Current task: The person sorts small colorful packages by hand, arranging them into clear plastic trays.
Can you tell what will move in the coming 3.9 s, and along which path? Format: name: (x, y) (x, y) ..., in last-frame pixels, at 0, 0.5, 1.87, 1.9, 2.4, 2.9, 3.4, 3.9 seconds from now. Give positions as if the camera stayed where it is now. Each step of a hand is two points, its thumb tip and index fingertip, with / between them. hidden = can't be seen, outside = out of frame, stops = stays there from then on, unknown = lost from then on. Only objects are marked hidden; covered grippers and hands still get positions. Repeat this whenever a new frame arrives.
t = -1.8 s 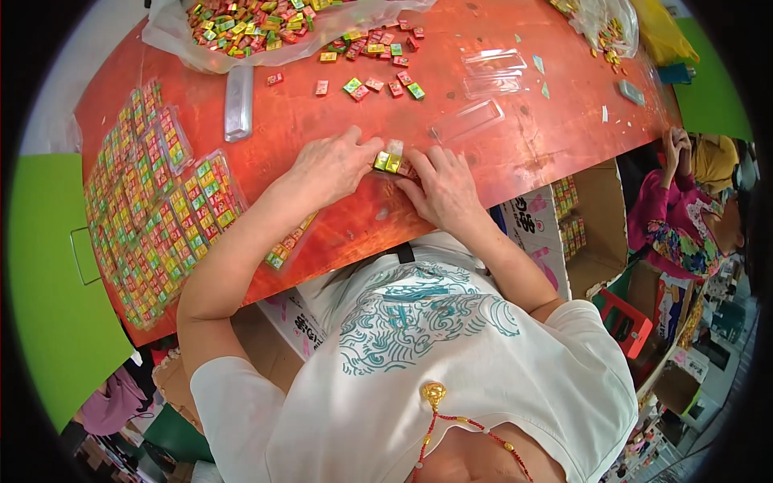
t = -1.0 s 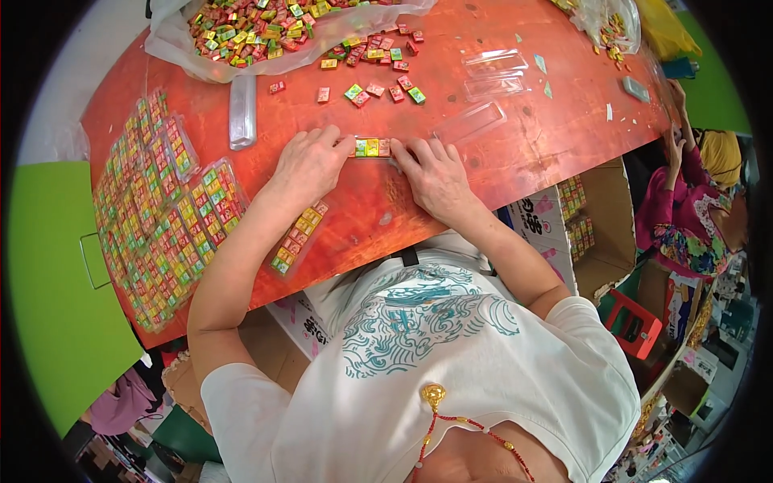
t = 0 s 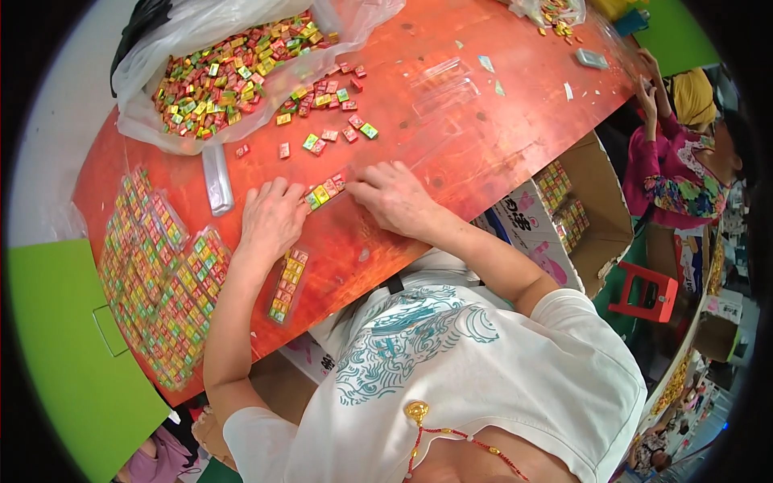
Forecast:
left hand: (301, 204)/(298, 192) (282, 162)/(277, 141) (288, 170)/(282, 146) (286, 167)/(280, 144) (300, 159)/(297, 142) (303, 157)/(308, 134) (301, 148)/(308, 131) (301, 151)/(310, 134)
right hand: (370, 196)/(355, 185) (420, 158)/(416, 148) (372, 175)/(374, 165) (381, 173)/(381, 160) (352, 150)/(350, 133) (333, 151)/(334, 132) (344, 149)/(346, 139) (338, 156)/(342, 142)

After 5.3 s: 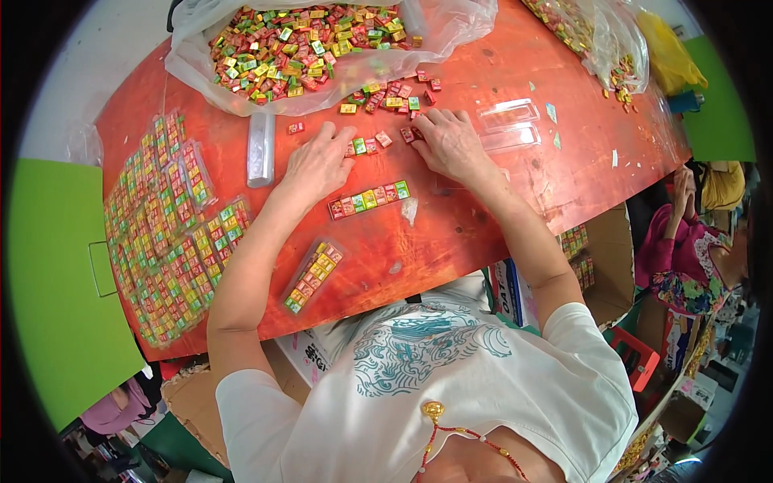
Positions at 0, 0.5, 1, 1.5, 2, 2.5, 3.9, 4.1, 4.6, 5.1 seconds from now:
clear plastic tray: (476, 180) (476, 180) (476, 180) (476, 180) (476, 180) (497, 186) (411, 138) (407, 136) (395, 140) (386, 139)
pink candy pack: (349, 149) hidden hidden hidden hidden (451, 171) hidden hidden hidden (349, 141)
row of red and green candy packs: (371, 145) (377, 143) (379, 143) (381, 141) (466, 173) (479, 177) (401, 138) (402, 138) (390, 141) (385, 139)
left hand: (348, 161)/(349, 132) (354, 156)/(355, 133) (362, 161)/(356, 138) (363, 155)/(359, 139) (442, 178)/(443, 163) (447, 182)/(451, 151) (372, 139)/(374, 114) (377, 150)/(383, 124) (360, 162)/(364, 131) (345, 146)/(345, 123)
right hand: (418, 143)/(416, 124) (395, 143)/(393, 121) (397, 143)/(391, 119) (393, 141)/(392, 126) (476, 177)/(476, 162) (502, 189)/(505, 166) (433, 115)/(431, 107) (417, 106)/(418, 96) (423, 109)/(426, 95) (422, 109)/(428, 100)

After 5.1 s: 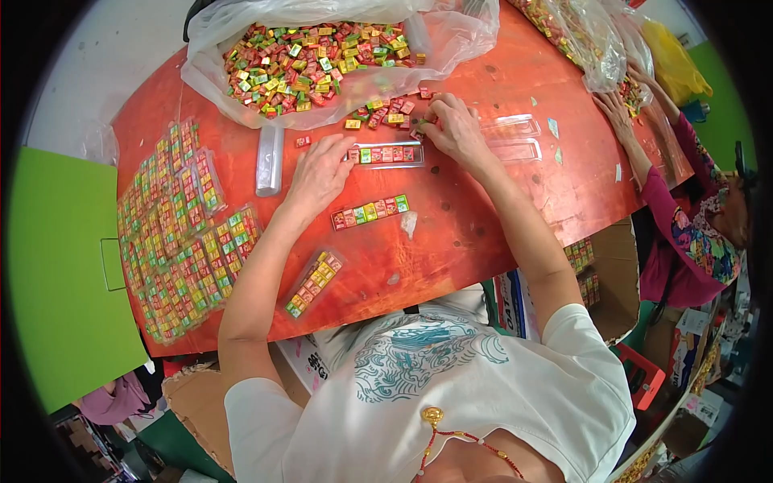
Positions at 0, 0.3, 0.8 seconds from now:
left hand: (350, 160)/(351, 139) (345, 155)/(345, 133) (368, 170)/(373, 141)
right hand: (425, 126)/(431, 117) (400, 121)/(404, 110) (423, 141)/(432, 137)

